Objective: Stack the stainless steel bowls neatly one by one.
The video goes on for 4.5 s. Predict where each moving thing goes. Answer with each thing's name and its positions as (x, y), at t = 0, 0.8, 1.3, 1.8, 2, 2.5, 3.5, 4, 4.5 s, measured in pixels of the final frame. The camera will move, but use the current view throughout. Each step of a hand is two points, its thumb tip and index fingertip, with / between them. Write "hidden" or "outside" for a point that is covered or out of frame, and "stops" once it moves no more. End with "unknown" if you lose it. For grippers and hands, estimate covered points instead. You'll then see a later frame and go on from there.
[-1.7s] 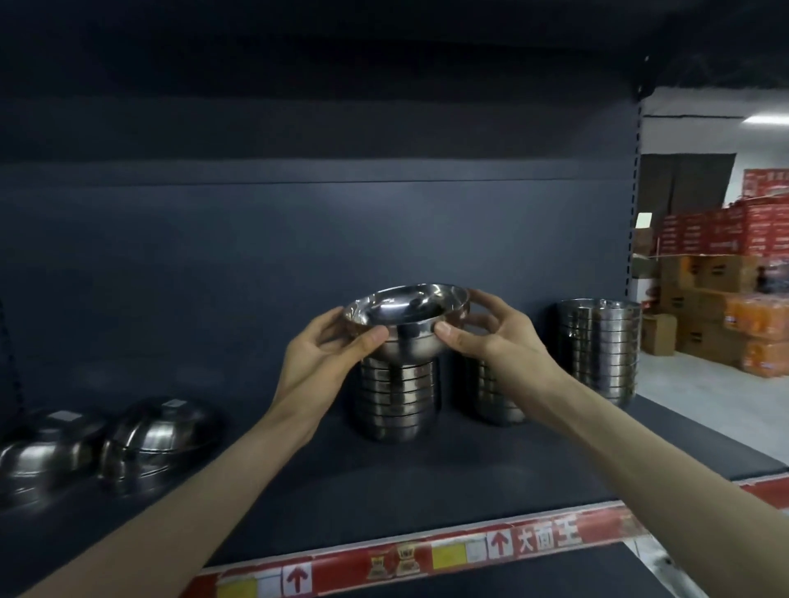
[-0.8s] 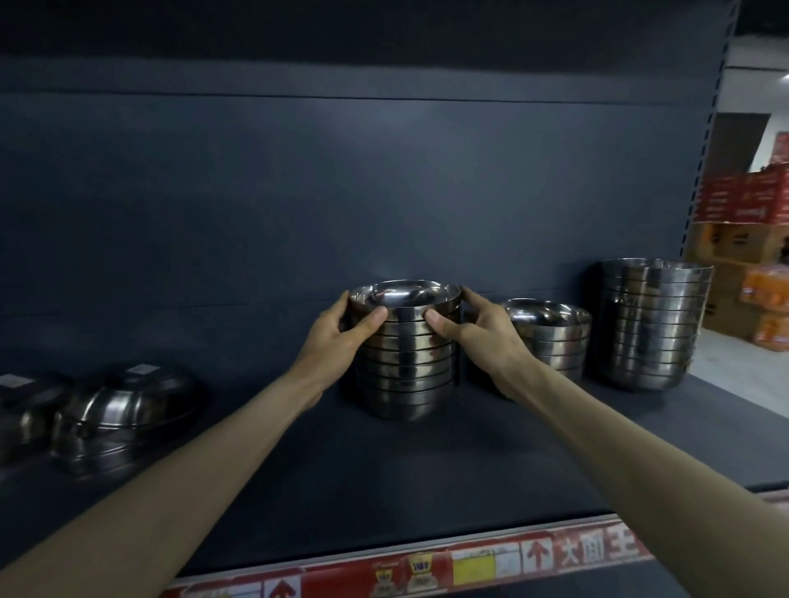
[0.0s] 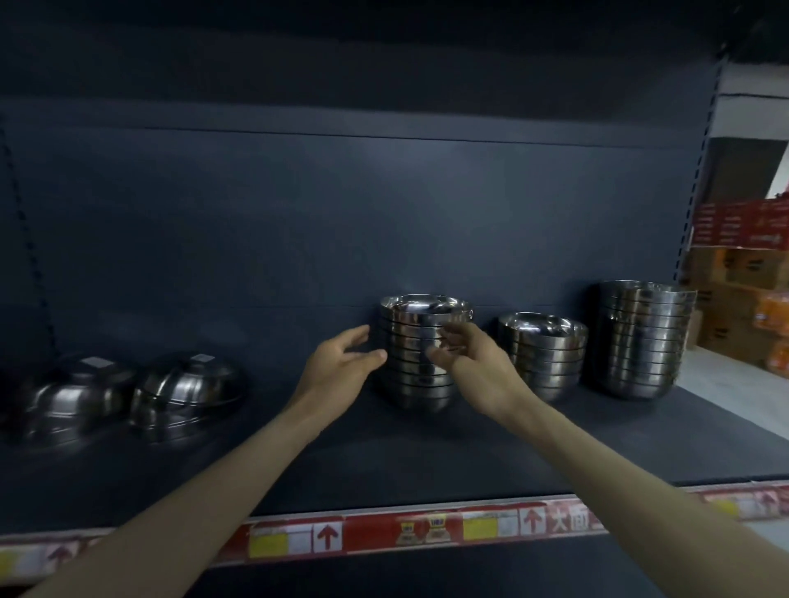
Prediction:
stainless steel bowl: (189, 385) (189, 385) (190, 382) (196, 382) (193, 380) (202, 355) (416, 349) (484, 349) (533, 374)
left hand: (383, 350)/(368, 320) (187, 404)/(141, 369) (200, 405)/(133, 366) (204, 406)/(158, 375) (208, 407)/(169, 376) (207, 394)/(154, 367) (406, 402)/(390, 361) (485, 409)/(431, 332) (491, 488)/(444, 306)
right hand: (431, 349)/(437, 328) (228, 435)/(242, 402) (219, 406)/(243, 385) (202, 413)/(228, 384) (188, 410)/(228, 375) (211, 384)/(250, 342) (462, 395)/(493, 340) (542, 408)/(567, 338) (628, 315)/(591, 380)

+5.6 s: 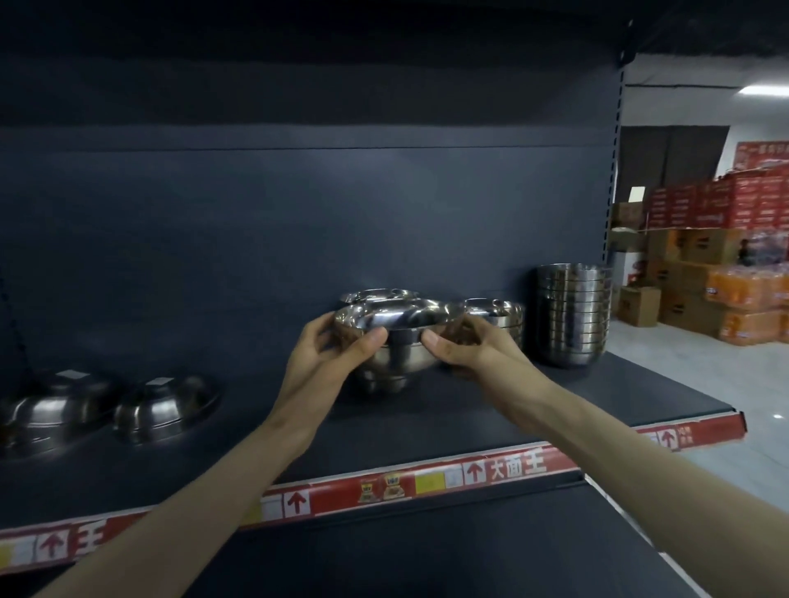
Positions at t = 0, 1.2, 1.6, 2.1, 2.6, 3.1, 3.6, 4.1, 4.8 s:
stainless steel bowl: (397, 333) (380, 293) (380, 293) (372, 293) stops
stainless steel bowl: (165, 408) (165, 408) (165, 408) (165, 408) (165, 408) (165, 408) (168, 399) (168, 390) (212, 357)
left hand: (384, 340)/(355, 313) (369, 292)/(362, 290) (364, 298)/(351, 291) (312, 331)/(299, 316) (201, 418)/(202, 398) (173, 408)/(132, 393) (183, 398)/(139, 383) (180, 395)/(151, 387) (218, 362)/(178, 349)
right hand: (424, 339)/(430, 337) (394, 303)/(404, 299) (395, 312)/(418, 297) (331, 346)/(350, 314) (240, 398)/(263, 365) (193, 421)/(223, 394) (173, 417)/(222, 377) (171, 420)/(220, 369) (225, 388)/(268, 336)

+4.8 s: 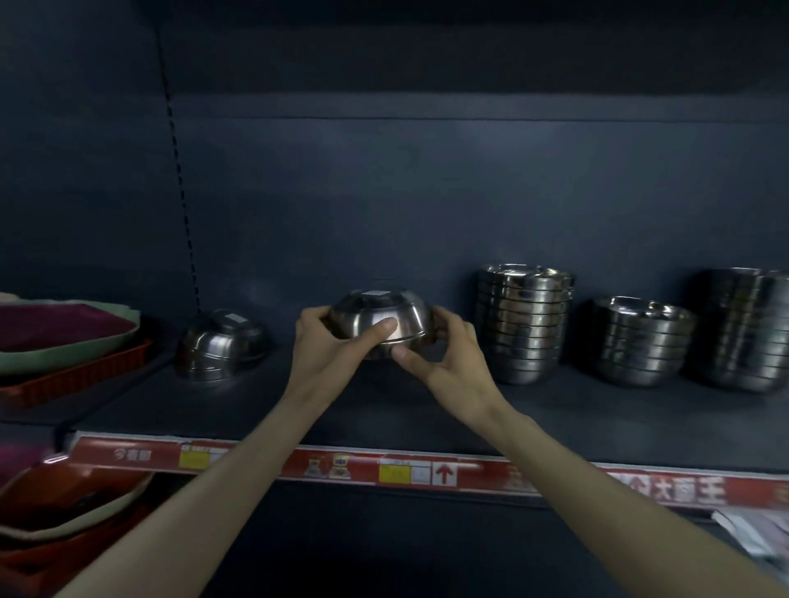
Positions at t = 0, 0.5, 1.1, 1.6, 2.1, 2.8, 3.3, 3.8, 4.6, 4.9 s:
stainless steel bowl: (381, 321) (493, 312) (566, 320) (624, 337) (617, 348) (571, 339) (547, 253) (522, 243) (521, 272) (526, 266)
left hand: (397, 327)/(345, 309) (512, 316)/(456, 297) (608, 334)/(522, 287) (570, 416)/(599, 275) (621, 448)/(590, 291) (584, 362)/(559, 310) (554, 278)/(534, 231) (524, 259)/(514, 229) (537, 270)/(511, 262) (496, 286)/(469, 271)
right hand: (394, 352)/(426, 308) (538, 348)/(560, 287) (620, 367)/(621, 317) (750, 284)/(683, 348) outside/(669, 357) (661, 355)/(630, 356) (596, 271)/(600, 231) (556, 251)/(557, 225) (555, 271)/(562, 274) (544, 285)/(546, 284)

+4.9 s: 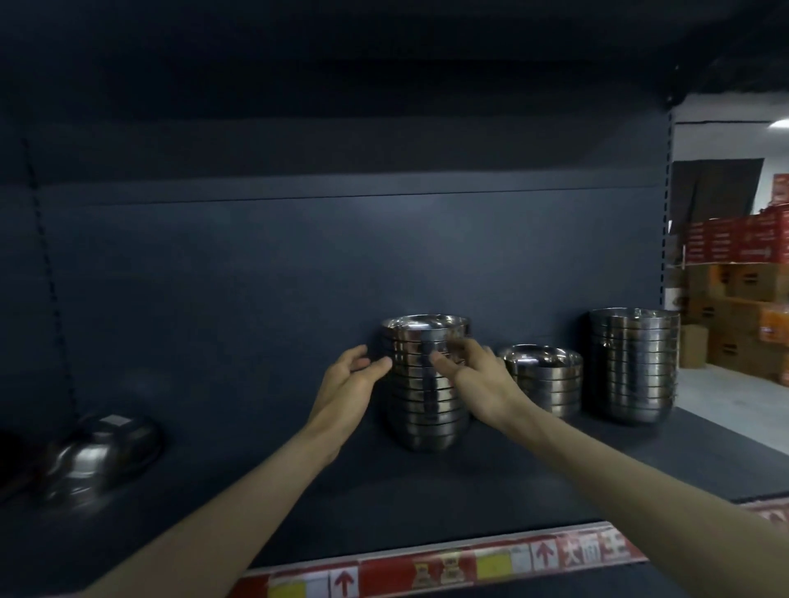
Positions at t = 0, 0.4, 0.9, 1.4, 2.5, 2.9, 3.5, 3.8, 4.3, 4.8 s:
stainless steel bowl: (101, 451) (101, 451) (101, 451) (101, 451) (111, 412) (186, 391) (364, 367) (404, 368) (424, 368) (472, 367)
left hand: (385, 355)/(364, 340) (305, 422)/(295, 399) (115, 504)/(113, 478) (105, 462)/(28, 441) (120, 436)/(73, 401) (182, 403)/(130, 394) (345, 381)/(313, 374) (391, 388)/(355, 377) (413, 388)/(371, 371) (444, 473)/(387, 319)
right hand: (431, 350)/(441, 346) (323, 415)/(348, 376) (166, 484)/(207, 439) (121, 496)/(158, 458) (104, 451)/(172, 404) (186, 423)/(206, 393) (377, 394)/(401, 355) (429, 397)/(444, 354) (458, 406)/(473, 351) (528, 309)/(504, 367)

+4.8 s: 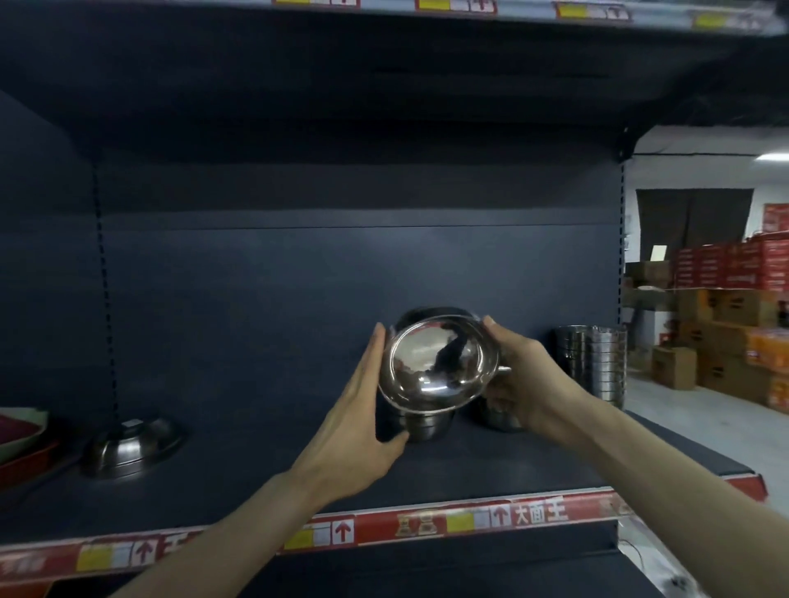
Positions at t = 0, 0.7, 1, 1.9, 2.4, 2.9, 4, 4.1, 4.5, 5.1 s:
stainless steel bowl: (440, 361) (430, 363) (431, 361) (411, 312) (414, 331) stops
left hand: (417, 434)/(379, 324) (426, 400)/(411, 349) (418, 372)/(406, 345) (403, 321)/(394, 306) (408, 335)/(401, 328) (407, 352)/(392, 340) (191, 471)/(179, 440) (161, 481)/(153, 450) (123, 475)/(86, 451) (147, 453)/(80, 441)
right hand: (479, 321)/(463, 362) (467, 333)/(453, 352) (446, 353)/(452, 345) (419, 311)/(425, 301) (424, 330)/(429, 335) (428, 352)/(429, 344) (225, 459)/(242, 427) (201, 465)/(220, 432) (148, 466)/(167, 434) (133, 473)/(179, 431)

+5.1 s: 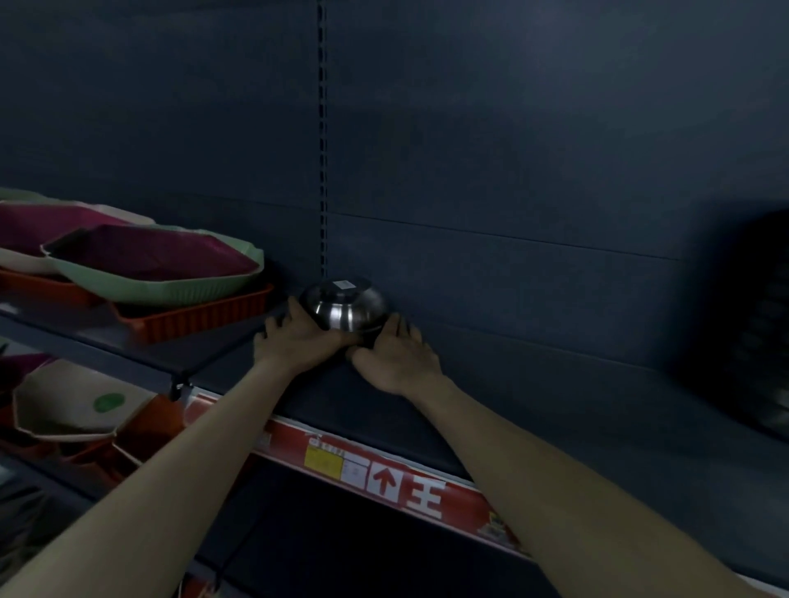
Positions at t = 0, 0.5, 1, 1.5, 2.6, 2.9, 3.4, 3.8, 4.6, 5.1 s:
stainless steel bowl: (345, 307) (352, 305) (370, 299) (542, 306) outside outside outside outside outside outside
left hand: (367, 331)/(293, 292) (375, 322)/(305, 301) (407, 321)/(329, 296) (651, 344)/(509, 290) unknown
right hand: (349, 348)/(392, 309) (346, 342)/(383, 308) (369, 346)/(421, 297) (629, 375)/(661, 289) unknown

